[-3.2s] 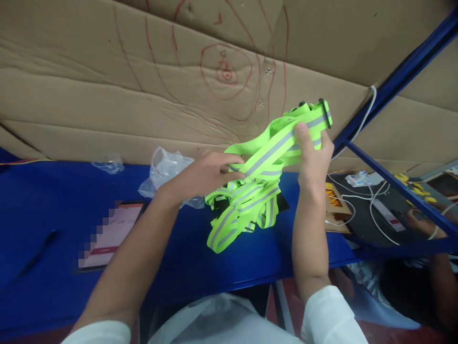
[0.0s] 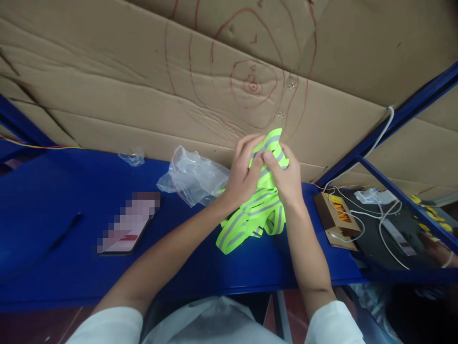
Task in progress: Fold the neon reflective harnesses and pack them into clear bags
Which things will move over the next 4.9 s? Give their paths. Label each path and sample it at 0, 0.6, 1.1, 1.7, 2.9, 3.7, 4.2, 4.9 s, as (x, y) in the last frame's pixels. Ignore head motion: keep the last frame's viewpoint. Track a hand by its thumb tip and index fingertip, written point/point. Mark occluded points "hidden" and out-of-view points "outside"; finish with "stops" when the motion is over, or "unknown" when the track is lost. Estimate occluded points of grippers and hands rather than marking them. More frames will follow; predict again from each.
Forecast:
neon reflective harness: (268, 155) (270, 153) (290, 165) (273, 210) (267, 234) (259, 225) (253, 217) (251, 221)
clear zip bag: hidden hidden hidden (218, 185) (240, 222) (221, 217) (215, 210) (211, 214)
left hand: (260, 147)/(265, 137) (270, 152)/(266, 152) (251, 177)/(247, 143) (222, 195)/(226, 185) (243, 240)/(272, 213) (241, 243)/(262, 210) (241, 224)/(256, 197) (244, 244)/(255, 199)
right hand: (266, 148)/(267, 145) (271, 145)/(274, 145) (291, 156)/(291, 156) (271, 200)/(271, 195) (261, 228)/(258, 216) (260, 210)/(269, 208) (248, 224)/(256, 204) (252, 220)/(254, 205)

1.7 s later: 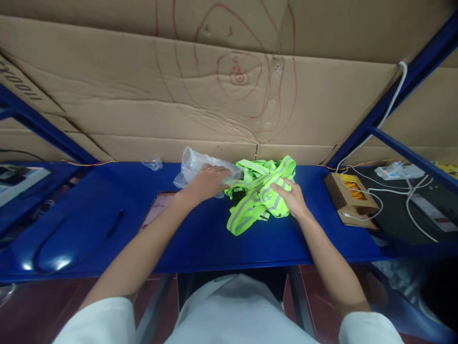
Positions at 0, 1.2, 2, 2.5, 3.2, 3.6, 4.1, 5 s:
neon reflective harness: (276, 195) (270, 217) (264, 210) (257, 203) (255, 206) (256, 211) stops
clear zip bag: (223, 178) (244, 208) (228, 205) (222, 200) (218, 203) (219, 202) (219, 204) (219, 210)
left hand: (228, 186)/(231, 177) (249, 224)/(274, 197) (250, 228)/(266, 196) (248, 211)/(258, 185) (252, 227)/(256, 186) (252, 228)/(261, 190) (254, 232)/(267, 194) (251, 216)/(276, 206)
right hand: (272, 185)/(274, 182) (262, 211)/(262, 201) (262, 195)/(271, 194) (251, 209)/(258, 191) (255, 205)/(257, 192) (258, 202)/(257, 195) (258, 203)/(259, 198) (254, 206)/(262, 203)

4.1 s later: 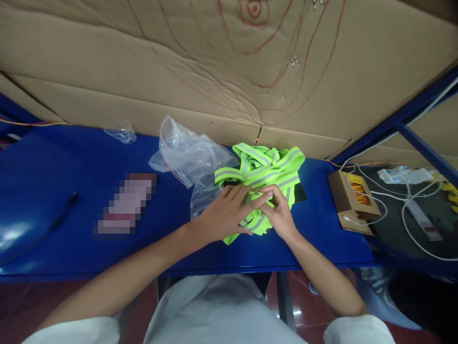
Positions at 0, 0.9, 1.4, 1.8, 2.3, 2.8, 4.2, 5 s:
neon reflective harness: (254, 212) (252, 214) (246, 213) (247, 202) (255, 209) (252, 216) (242, 203) (217, 219)
clear zip bag: (209, 199) (208, 207) (204, 201) (209, 195) (212, 200) (214, 203) (228, 203) (218, 212)
left hand: (248, 234)/(271, 193) (247, 216)/(280, 210) (234, 218)/(265, 195) (241, 217)/(251, 177) (239, 219)/(257, 188) (243, 222)/(264, 197) (254, 215)/(261, 165) (225, 222)/(232, 146)
right hand: (258, 203)/(259, 197) (252, 206)/(262, 202) (243, 216)/(245, 195) (254, 203)/(260, 185) (252, 211)/(257, 191) (264, 206)/(264, 203) (249, 226)/(252, 192) (236, 237)/(233, 202)

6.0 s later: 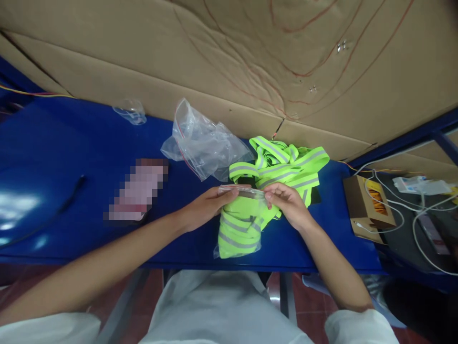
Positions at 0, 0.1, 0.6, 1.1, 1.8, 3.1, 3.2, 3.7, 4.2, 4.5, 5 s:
neon reflective harness: (240, 227) (239, 227) (237, 231) (237, 231) (238, 231) (237, 237) (237, 237) (236, 240) stops
clear zip bag: (240, 222) (239, 223) (238, 225) (239, 224) (239, 226) (238, 232) (237, 232) (236, 233) (234, 234) stops
left hand: (241, 192)/(251, 190) (240, 193)/(250, 192) (237, 190)/(252, 199) (240, 193)/(248, 193) (235, 188)/(242, 192) (243, 198)/(246, 201) (245, 199)/(246, 201) (248, 202)/(244, 204) (249, 207)/(247, 200) (248, 206)/(243, 207) (247, 207)/(254, 199)
right hand: (265, 195)/(264, 195) (263, 199)/(264, 203) (269, 203)/(270, 206) (265, 201)/(268, 205) (266, 200)/(266, 201) (257, 206)/(260, 208) (255, 208)/(257, 207) (255, 207)/(256, 209) (257, 208)/(256, 209) (256, 209)/(255, 208) (255, 208)/(255, 203)

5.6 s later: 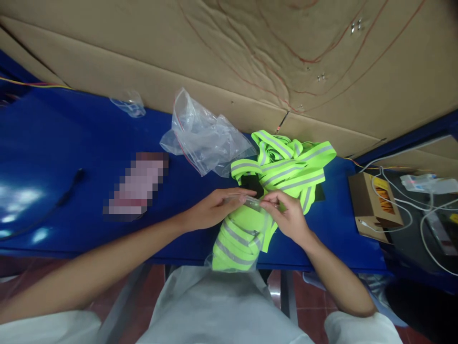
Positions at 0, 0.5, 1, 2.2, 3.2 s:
neon reflective harness: (239, 239) (241, 226) (244, 223) (355, 154) hidden
clear zip bag: (240, 233) (242, 221) (245, 218) (354, 149) hidden
neon reflective harness: (286, 173) (286, 173) (286, 173) (286, 173) (290, 183)
left hand: (247, 197)/(256, 196) (240, 183)/(252, 192) (248, 198)/(250, 188) (236, 183)/(231, 181) (266, 178)/(303, 155)
right hand: (261, 203)/(264, 205) (273, 195)/(280, 197) (280, 191)/(290, 193) (346, 167)/(372, 152) (276, 186)/(281, 165)

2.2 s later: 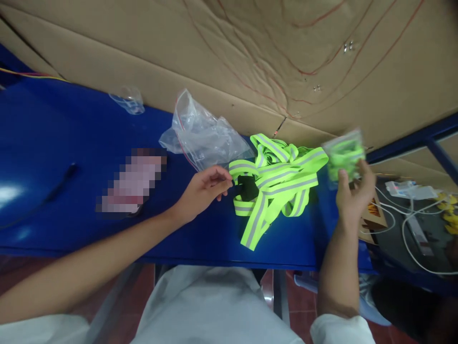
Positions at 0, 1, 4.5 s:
neon reflective harness: (346, 161) hidden (343, 171)
clear zip bag: (344, 156) hidden (347, 171)
neon reflective harness: (276, 184) (289, 189) hidden
left hand: (236, 182)/(230, 181) (267, 178)/(302, 158) unknown
right hand: (337, 172)/(361, 158) (276, 185)/(281, 166) unknown

